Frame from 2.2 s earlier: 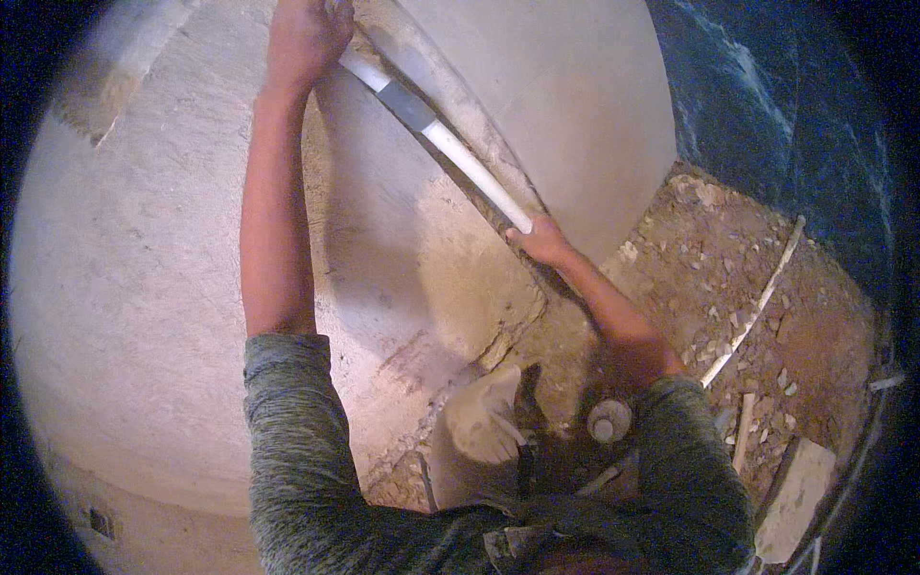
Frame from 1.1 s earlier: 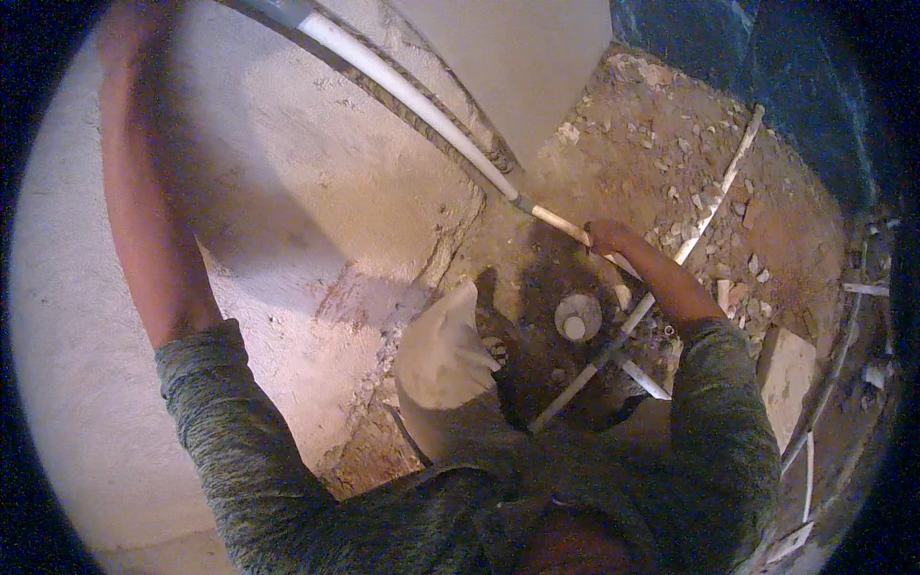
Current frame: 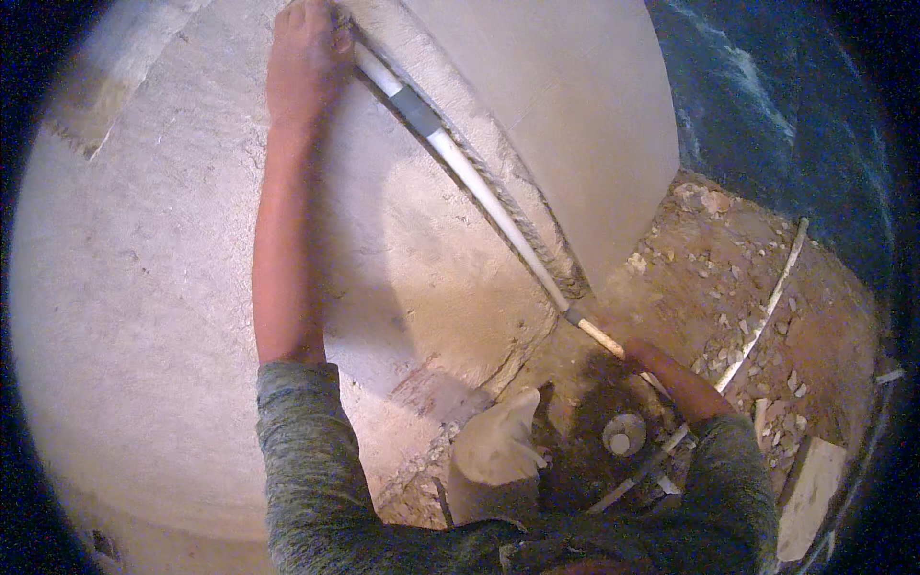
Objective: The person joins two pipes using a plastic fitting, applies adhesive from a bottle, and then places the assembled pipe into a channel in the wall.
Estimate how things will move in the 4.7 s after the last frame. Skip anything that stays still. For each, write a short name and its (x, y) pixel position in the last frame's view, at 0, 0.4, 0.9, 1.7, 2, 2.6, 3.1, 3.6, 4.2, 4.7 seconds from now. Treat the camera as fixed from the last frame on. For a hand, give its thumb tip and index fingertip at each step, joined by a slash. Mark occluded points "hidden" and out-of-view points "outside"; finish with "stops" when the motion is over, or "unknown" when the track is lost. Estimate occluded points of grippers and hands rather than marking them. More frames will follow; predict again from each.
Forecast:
long white pipe with grey coupler and fittings: (496, 210) (495, 210) (497, 206) (490, 211) (493, 195) (449, 189) (459, 235) (455, 190) (463, 187) (468, 185)
short white pipe with grey elbow: (374, 68) (374, 68) (369, 64) (348, 64) (343, 35) (256, 43) (151, 69) (199, 69) (204, 76) (211, 76)
left hand: (338, 17)/outside (342, 20)/(327, 5) (336, 16)/(324, 11) outside outside outside unknown
right hand: (627, 366)/(629, 361) (623, 366)/(630, 359) (626, 364)/(628, 358) (590, 312)/(600, 287) (517, 274)/(536, 258) (503, 285)/(527, 293) (534, 302)/(542, 292) (545, 281)/(553, 272) (544, 280)/(552, 265) (552, 273)/(558, 262)

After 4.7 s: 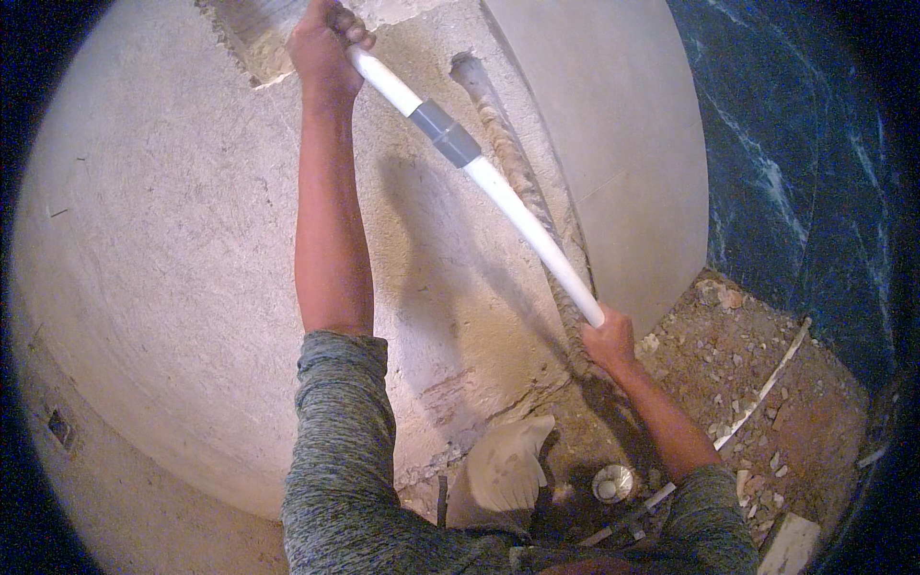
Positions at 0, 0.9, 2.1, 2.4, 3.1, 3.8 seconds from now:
long white pipe with grey coupler and fittings: (535, 236) (535, 235) (535, 246) (532, 253) (559, 236) (551, 253)
short white pipe with grey elbow: (379, 76) (379, 68) (378, 77) (397, 71) (492, 75) (496, 122)
left hand: outside/(331, 9) outside/(329, 6) (296, 4)/(320, 16) outside (480, 17)/(465, 32) (492, 74)/(468, 77)
right hand: (585, 321)/(591, 314) (583, 324)/(589, 313) (583, 333)/(588, 324) (569, 336)/(583, 336) (557, 297)/(569, 307) (557, 312)/(566, 304)

